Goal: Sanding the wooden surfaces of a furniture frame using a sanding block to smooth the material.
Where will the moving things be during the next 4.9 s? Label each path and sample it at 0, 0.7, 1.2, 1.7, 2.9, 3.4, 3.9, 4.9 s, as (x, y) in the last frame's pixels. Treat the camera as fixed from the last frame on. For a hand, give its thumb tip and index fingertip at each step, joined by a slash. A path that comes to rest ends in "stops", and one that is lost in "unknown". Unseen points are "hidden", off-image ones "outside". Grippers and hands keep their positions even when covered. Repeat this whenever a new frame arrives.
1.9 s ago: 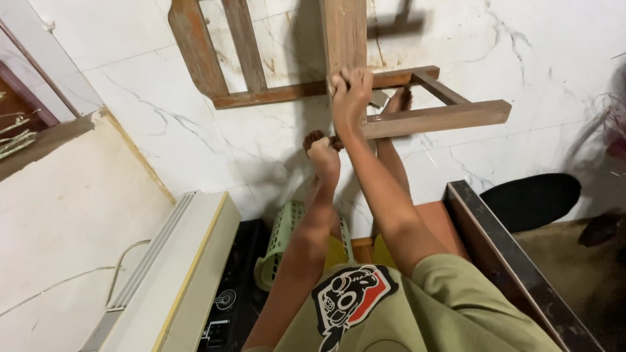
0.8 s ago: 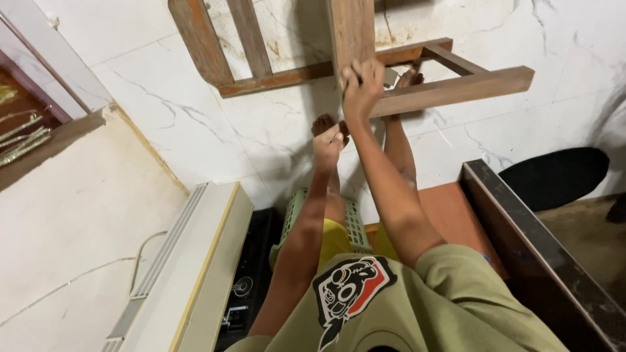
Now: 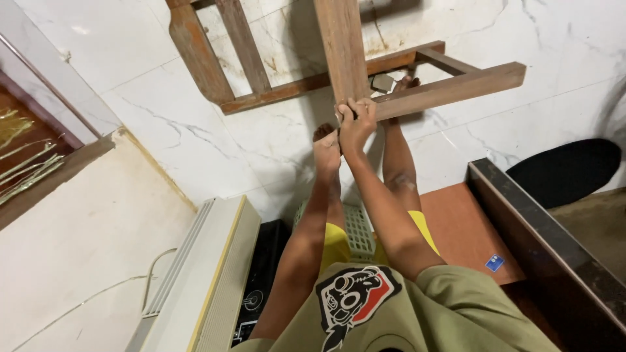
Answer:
wooden chair: (344, 59) (341, 41) (340, 32) (341, 40) (338, 50) (335, 40) (331, 24) (329, 25)
small piece of sandpaper: (352, 111) (344, 59) (341, 48) hidden (340, 17) outside outside outside
left hand: (339, 131)/(341, 128) (339, 138)/(332, 140) (337, 139)/(328, 137) (344, 137)/(340, 139) (346, 135)/(346, 141) (347, 135)/(343, 141) (351, 130)/(341, 137) (346, 138)/(347, 142)
right hand: (343, 101)/(352, 97) (339, 43)/(342, 50) (337, 39)/(340, 45) (337, 31)/(340, 19) (337, 19)/(337, 18) unknown

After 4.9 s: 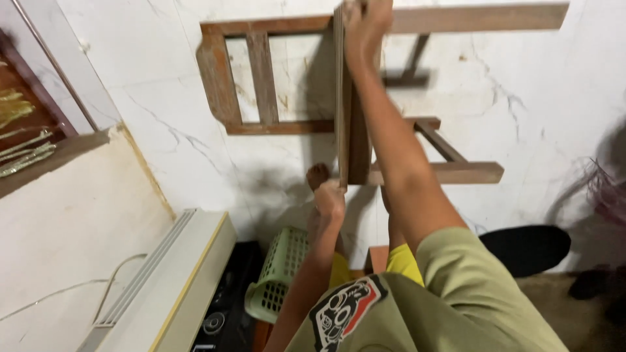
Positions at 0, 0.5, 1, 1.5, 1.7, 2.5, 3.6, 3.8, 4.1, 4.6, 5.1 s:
wooden chair: (346, 93) (349, 94) (351, 94) (352, 94) (350, 95) (353, 102) (354, 119) (359, 117) (357, 118) stops
small piece of sandpaper: (369, 47) (373, 54) (372, 71) (371, 86) (374, 44) hidden (372, 116) (367, 163) (368, 152) (368, 134) (369, 115)
left hand: (340, 192)/(341, 197) (334, 193)/(342, 187) (336, 191)/(339, 194) (339, 192)/(339, 195) (336, 191)/(342, 195) (336, 178)/(333, 181) (342, 187)/(339, 193) (348, 188)/(341, 183) (345, 184)/(341, 180) (343, 186)/(339, 182) (342, 189)/(342, 193)
right hand: (366, 10)/(365, 12) (366, 50)/(366, 43) unknown

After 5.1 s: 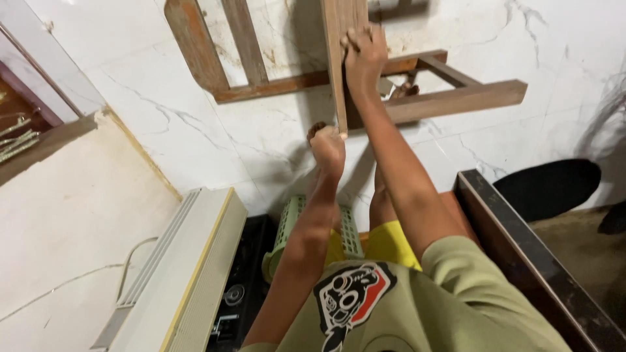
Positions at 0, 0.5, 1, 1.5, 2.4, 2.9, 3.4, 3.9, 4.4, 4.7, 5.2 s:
wooden chair: (340, 54) (341, 43) (333, 29) (334, 23) (335, 16) (336, 24) stops
small piece of sandpaper: (356, 41) outside outside outside outside outside outside outside outside outside outside
left hand: (340, 139)/(340, 142) (340, 135)/(338, 142) (343, 101)/(336, 108) (344, 104)/(340, 107) (342, 101)/(337, 99) (340, 96)/(341, 99) (341, 101)/(339, 108) (341, 101)/(340, 103) stops
right hand: (352, 48)/(353, 39) outside outside outside outside outside outside outside outside outside outside

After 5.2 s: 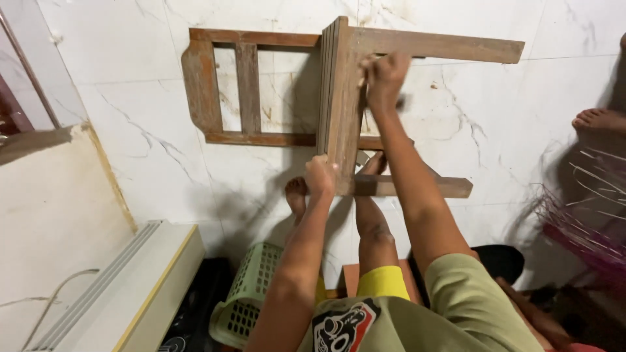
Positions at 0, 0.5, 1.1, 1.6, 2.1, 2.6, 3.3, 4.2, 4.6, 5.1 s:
wooden chair: (340, 106) (339, 106) (340, 105) (347, 105) (347, 103) (343, 104) (348, 103) (319, 97) (320, 105) (339, 104)
small piece of sandpaper: (366, 74) (360, 44) (414, 51) (451, 49) (462, 40) (454, 35) (442, 28) (347, 14) (348, 64) (342, 136)
left hand: (331, 168)/(331, 168) (333, 167)/(331, 166) (330, 169)/(330, 172) (338, 166)/(334, 166) (336, 166)/(336, 165) (334, 168)/(331, 169) (334, 167)/(329, 170) (266, 184)/(260, 194) (323, 153)/(308, 131) (355, 180)/(337, 147)
right hand: (374, 55)/(383, 63) (370, 40)/(366, 38) (413, 37)/(413, 42) (454, 41)/(455, 48) (469, 37)/(463, 44) (403, 37)/(402, 32) (436, 25)/(439, 17) (352, 27)/(346, 18) (343, 66)/(347, 55) (340, 132)/(347, 134)

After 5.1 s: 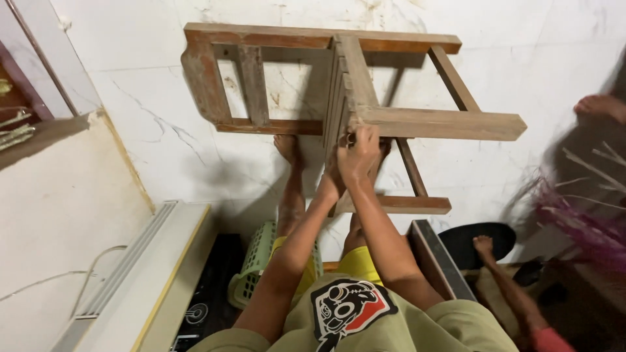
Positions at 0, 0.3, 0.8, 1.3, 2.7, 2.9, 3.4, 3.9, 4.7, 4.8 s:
wooden chair: (347, 108) (358, 98) (351, 100) (349, 98) (346, 86) (349, 89) (347, 83) (356, 85) (417, 113) (427, 116)
small piece of sandpaper: (350, 139) (351, 131) (352, 56) (381, 102) (347, 110) (344, 110) (346, 111) (364, 112) (523, 142) (535, 142)
left hand: (360, 176)/(345, 146) (359, 171)/(348, 146) (351, 125)/(348, 110) (352, 127)/(335, 100) (223, 128)/(234, 137) (221, 127)/(230, 128) (229, 107)/(197, 92) (237, 114)/(200, 103) (263, 160)/(205, 157) (255, 160)/(215, 164)
right hand: (348, 135)/(354, 138) (348, 128)/(353, 131) (354, 69)/(359, 51) (372, 97)/(377, 99) (337, 103)/(347, 92) (334, 100)/(345, 91) (336, 102)/(343, 99) (356, 108)/(366, 103) (506, 133)/(520, 129) (526, 135)/(535, 131)

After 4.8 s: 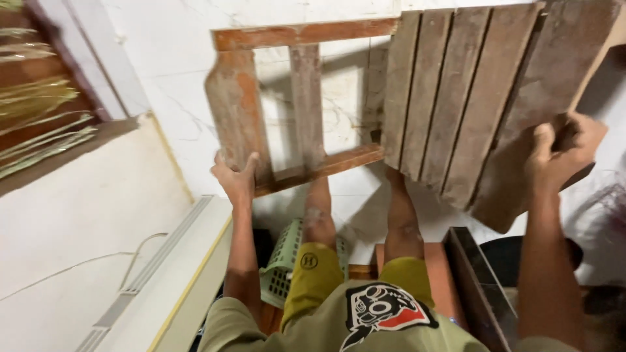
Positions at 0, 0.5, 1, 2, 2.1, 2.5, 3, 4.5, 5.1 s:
wooden chair: (425, 108) (449, 127) (408, 122) (410, 109) (410, 107) (413, 107) (416, 109) stops
small piece of sandpaper: (561, 135) (431, 85) (323, 44) (354, 45) (387, 32) (400, 36) (372, 42) (376, 31) (366, 37)
left hand: (252, 156)/(215, 159) (269, 151)/(249, 137) (267, 154)/(249, 133) (262, 154)/(249, 137) (265, 154)/(248, 136) (265, 156)/(245, 139) stops
right hand: (550, 127)/(562, 122) (433, 106)/(443, 103) (326, 41)/(329, 24) (363, 53)/(364, 23) (389, 37)/(394, 15) (404, 33)/(416, 26) (379, 42)/(383, 32) (386, 33)/(399, 14) (380, 39)/(393, 19)

